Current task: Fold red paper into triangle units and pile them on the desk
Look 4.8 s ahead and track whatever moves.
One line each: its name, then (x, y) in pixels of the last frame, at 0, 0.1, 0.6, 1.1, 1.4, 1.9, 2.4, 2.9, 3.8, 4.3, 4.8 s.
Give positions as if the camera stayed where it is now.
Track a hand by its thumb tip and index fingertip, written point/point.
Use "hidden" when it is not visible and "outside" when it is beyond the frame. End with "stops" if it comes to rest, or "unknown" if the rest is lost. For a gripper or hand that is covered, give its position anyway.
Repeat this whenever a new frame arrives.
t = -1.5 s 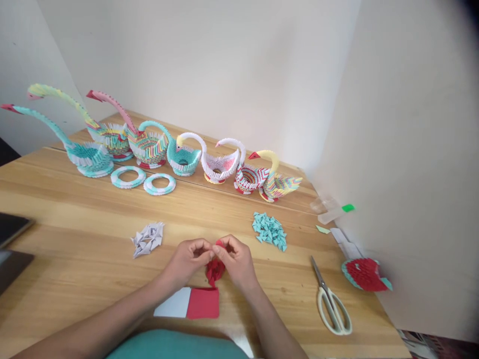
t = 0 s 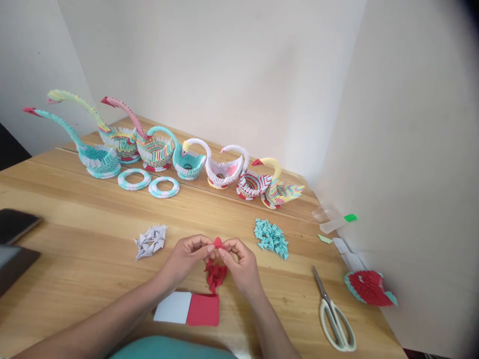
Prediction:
small red paper piece: (218, 243) (217, 246) (215, 247) (216, 249) (215, 251) (214, 250) (212, 250) (214, 252) (213, 252) (214, 251) (218, 249)
left hand: (217, 245)/(214, 253) (215, 241)/(215, 252) (218, 249)/(213, 255) (217, 247)/(215, 258) (218, 249)/(214, 260) (217, 249)/(212, 260) stops
right hand: (221, 248)/(220, 249) (224, 248)/(221, 249) (224, 246)/(219, 249) (223, 248)/(219, 254) (220, 250)/(218, 255) (218, 250)/(217, 256) (223, 254)/(217, 253) (221, 254)/(215, 257) (221, 254)/(215, 258) (219, 254)/(217, 251) (223, 248)/(218, 243)

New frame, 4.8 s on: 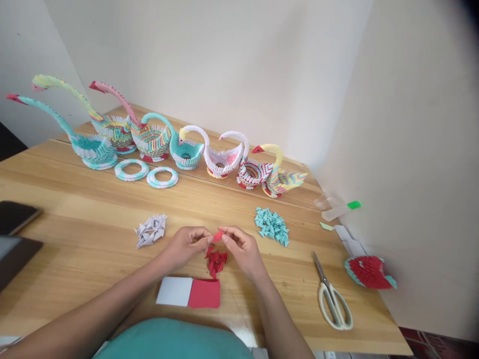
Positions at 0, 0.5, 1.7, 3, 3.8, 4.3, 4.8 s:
small red paper piece: (218, 236) (222, 243) (221, 246) (220, 238) (217, 240) (218, 236) (219, 242)
left hand: (214, 239)/(209, 249) (218, 247)/(218, 253) (215, 246)/(217, 252) (219, 243)/(216, 249) (217, 246)/(213, 253) (219, 241)/(209, 248) (217, 246)/(214, 254)
right hand: (222, 236)/(217, 231) (225, 234)/(223, 244) (222, 236)/(226, 249) (219, 238)/(224, 248) stops

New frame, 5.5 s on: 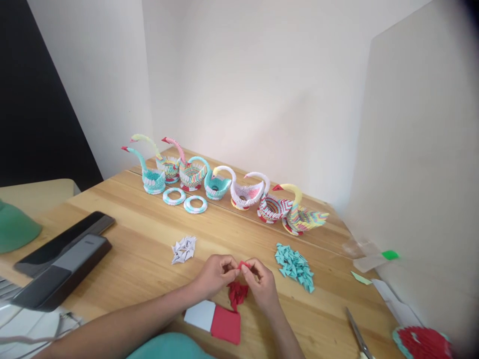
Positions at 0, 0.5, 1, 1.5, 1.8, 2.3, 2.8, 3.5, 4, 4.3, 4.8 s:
left hand: (240, 271)/(237, 277) (240, 267)/(236, 272) (240, 265)/(235, 271) (240, 262)/(238, 272) (239, 263)/(238, 266) (239, 261)/(238, 265) (240, 258)/(237, 267) (241, 262)/(237, 269) (235, 266)/(239, 263) stops
right hand: (243, 265)/(243, 273) (250, 261)/(242, 263) (245, 262)/(243, 270) (249, 260)/(242, 263) (245, 262)/(243, 260) (241, 265)/(239, 261) (243, 263)/(240, 260) (243, 265)/(240, 263) (245, 267)/(241, 264) stops

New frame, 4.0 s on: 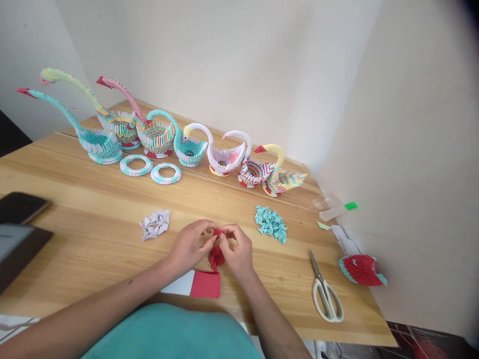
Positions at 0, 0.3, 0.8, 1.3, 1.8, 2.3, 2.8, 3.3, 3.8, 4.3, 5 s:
right hand: (223, 235)/(219, 233) (224, 234)/(219, 233) (221, 235)/(218, 236) (223, 230)/(218, 226) (218, 233)/(215, 231) (221, 231)/(219, 230) (223, 231)/(219, 228) (224, 230)/(219, 225) (222, 232)/(220, 222) (215, 236)/(216, 225) (222, 232)/(217, 225)

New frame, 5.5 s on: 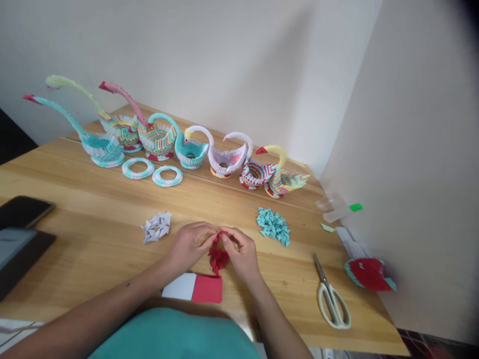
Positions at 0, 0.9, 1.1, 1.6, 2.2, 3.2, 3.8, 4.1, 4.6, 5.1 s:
right hand: (223, 235)/(217, 230) (222, 239)/(214, 232) (222, 239)/(215, 232) (221, 237)/(216, 239) (221, 238)/(219, 246) (222, 238)/(218, 245) (222, 242)/(218, 244) (222, 241)/(215, 240) (221, 239)/(215, 238) (224, 237)/(221, 245)

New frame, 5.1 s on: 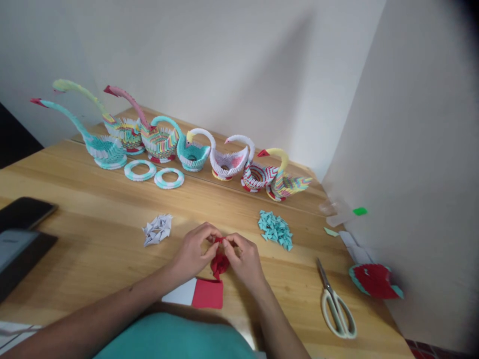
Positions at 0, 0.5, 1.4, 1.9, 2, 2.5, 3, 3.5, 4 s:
right hand: (225, 241)/(222, 249) (225, 241)/(222, 233) (228, 237)/(226, 236) (227, 240)/(222, 238) stops

